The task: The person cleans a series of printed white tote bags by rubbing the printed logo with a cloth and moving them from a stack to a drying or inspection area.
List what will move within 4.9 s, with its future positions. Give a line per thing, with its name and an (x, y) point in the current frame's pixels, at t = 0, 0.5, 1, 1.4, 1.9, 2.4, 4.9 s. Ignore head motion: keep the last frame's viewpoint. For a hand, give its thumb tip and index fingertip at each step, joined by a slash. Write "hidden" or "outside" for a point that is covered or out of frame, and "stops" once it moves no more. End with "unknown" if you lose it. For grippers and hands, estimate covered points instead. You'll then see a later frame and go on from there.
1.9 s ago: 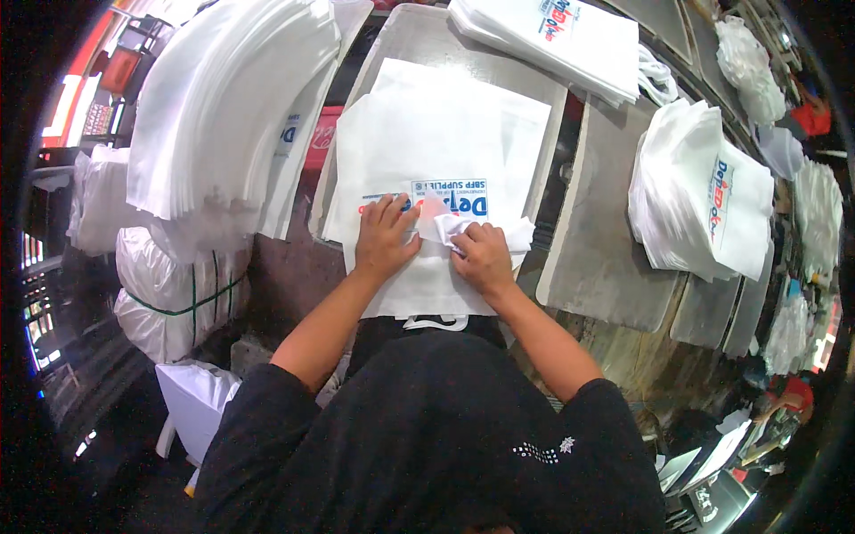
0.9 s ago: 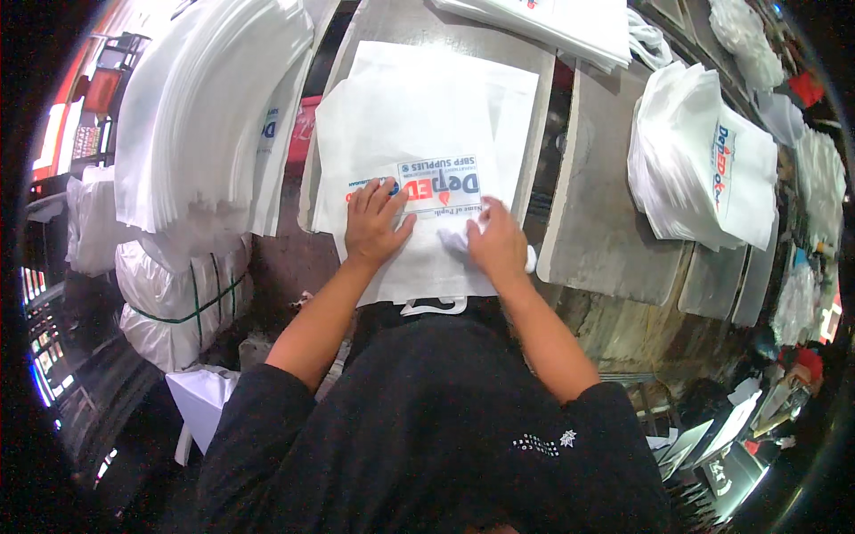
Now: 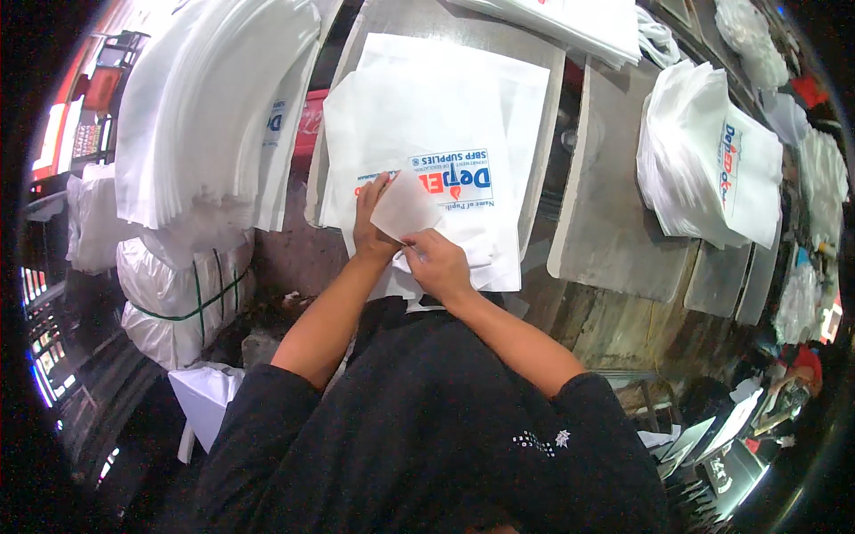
white wiping cloth: (468, 255) (439, 239) (420, 267) (396, 281) (387, 303) (524, 361) (567, 105)
white printed tote bag: (425, 179) (418, 174) (426, 164) (427, 169) (425, 172) (423, 185) outside
translucent transfer film: (407, 208) (431, 184) (393, 205) (389, 212) (381, 234) (513, 330) hidden
left hand: (415, 217)/(401, 183) (387, 204)/(390, 181) (385, 197)/(393, 175) (386, 203)/(393, 172) (361, 193)/(363, 166) (363, 239)/(377, 212) (159, 116)/(193, 96)
right hand: (409, 246)/(409, 235) (449, 213)/(454, 206) (396, 247)/(396, 239) (407, 250)/(408, 241) (391, 291)/(396, 282) (537, 343)/(548, 339) (578, 68)/(583, 65)

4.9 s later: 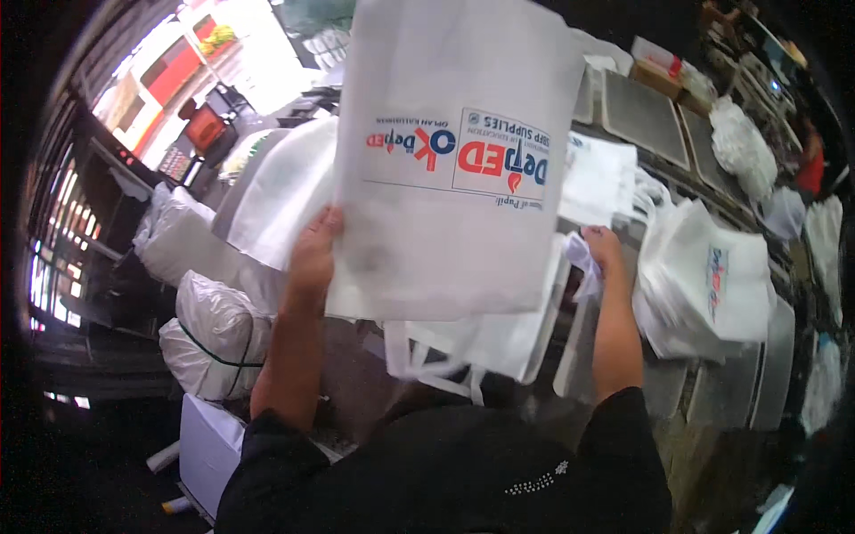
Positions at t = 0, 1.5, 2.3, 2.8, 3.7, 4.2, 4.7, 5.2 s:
white wiping cloth: (581, 263) (532, 332) (506, 305) (487, 294) (503, 312) (500, 310) (482, 308) (513, 322)
white printed tote bag: (452, 158) (545, 172) stops
left hand: (339, 200)/(356, 200) (496, 334)/(495, 297) (453, 318)/(452, 282) (438, 310)/(439, 276) unknown
right hand: (589, 232)/(595, 229) (514, 314)/(520, 315) (478, 298)/(484, 299) (465, 295)/(471, 298) (472, 305)/(480, 302) (463, 301)/(470, 298) (447, 290)/(456, 293) (504, 307)/(511, 310)

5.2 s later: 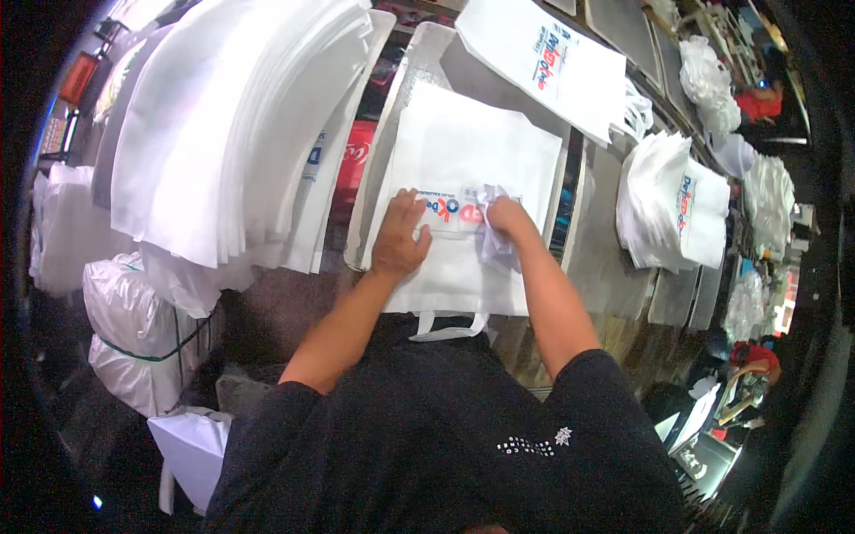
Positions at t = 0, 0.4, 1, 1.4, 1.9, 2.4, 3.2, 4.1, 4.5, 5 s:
white wiping cloth: (493, 227) (475, 216) (483, 217) (471, 214) (446, 208) (503, 219) (491, 213) (464, 207) (472, 221) (479, 226)
left hand: (421, 226)/(422, 196) (425, 227)/(420, 204) (427, 226)/(420, 204) (428, 227)/(416, 202) (419, 233)/(413, 209) (418, 231)/(413, 207) (418, 231)/(415, 208) (419, 234)/(404, 213) (397, 235)/(400, 208) (396, 226)/(401, 208)
right hand: (483, 212)/(487, 213) (437, 201)/(445, 197) (435, 202)/(443, 202) (424, 203)/(431, 197) (405, 198)/(412, 193) (461, 205)/(468, 201) (450, 206)/(460, 203) (416, 207)/(420, 199) (428, 219)/(427, 212) (433, 226)/(432, 222)

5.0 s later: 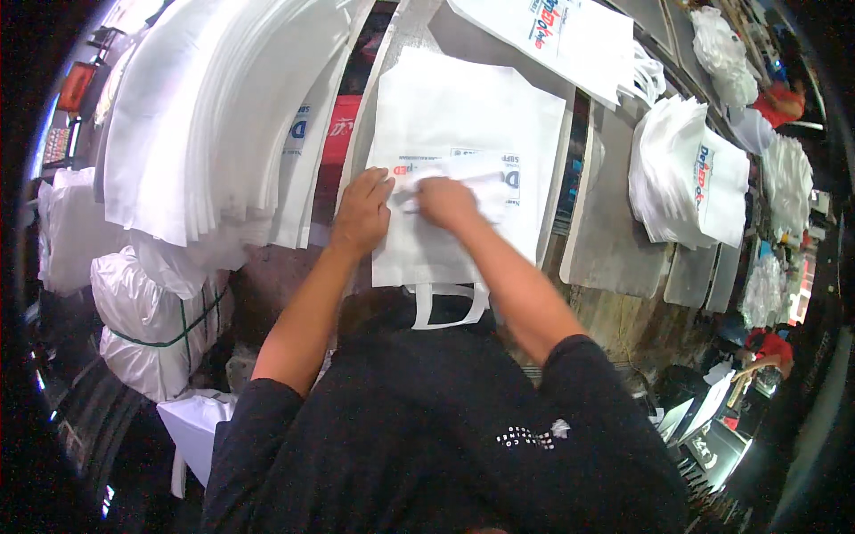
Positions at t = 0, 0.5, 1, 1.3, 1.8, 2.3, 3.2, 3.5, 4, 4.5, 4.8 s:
white wiping cloth: (476, 195) (534, 200) (548, 214) (477, 203) (543, 214) (488, 209) (524, 200) (498, 197) (509, 194) (525, 225) (478, 195)
left hand: (385, 199)/(389, 179) (398, 201)/(391, 179) (396, 201)/(387, 179) (393, 202)/(385, 179) (397, 199)/(388, 177) (413, 201)/(412, 177) (407, 198)/(409, 177) (408, 198)/(410, 177) (411, 198)/(410, 179) stops
right hand: (426, 197)/(426, 193) (487, 192)/(492, 190) (503, 200)/(504, 196) (431, 195)/(435, 188) (505, 201)/(512, 197) (435, 203)/(435, 194) (451, 197)/(456, 188) (442, 197)/(446, 189) (439, 194)/(446, 185) (496, 193)/(508, 187) (427, 183)/(427, 177)

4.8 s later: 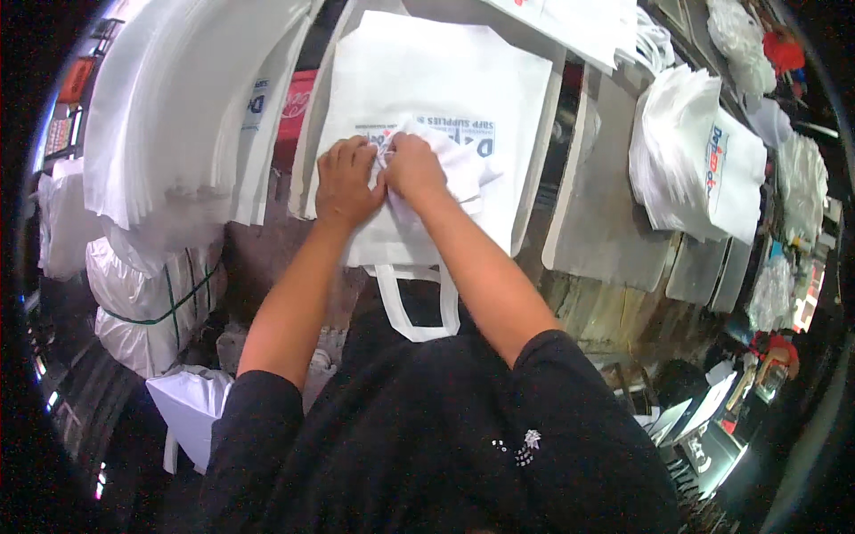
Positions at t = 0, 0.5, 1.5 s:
white wiping cloth: (452, 168) (516, 207) (401, 265)
translucent transfer film: (430, 142) (430, 142) (409, 151)
left hand: (381, 173)/(373, 148) (382, 169)/(375, 145) (388, 136)/(380, 112)
right hand: (394, 154)/(397, 149) (513, 173)/(522, 169) (412, 166)/(424, 171)

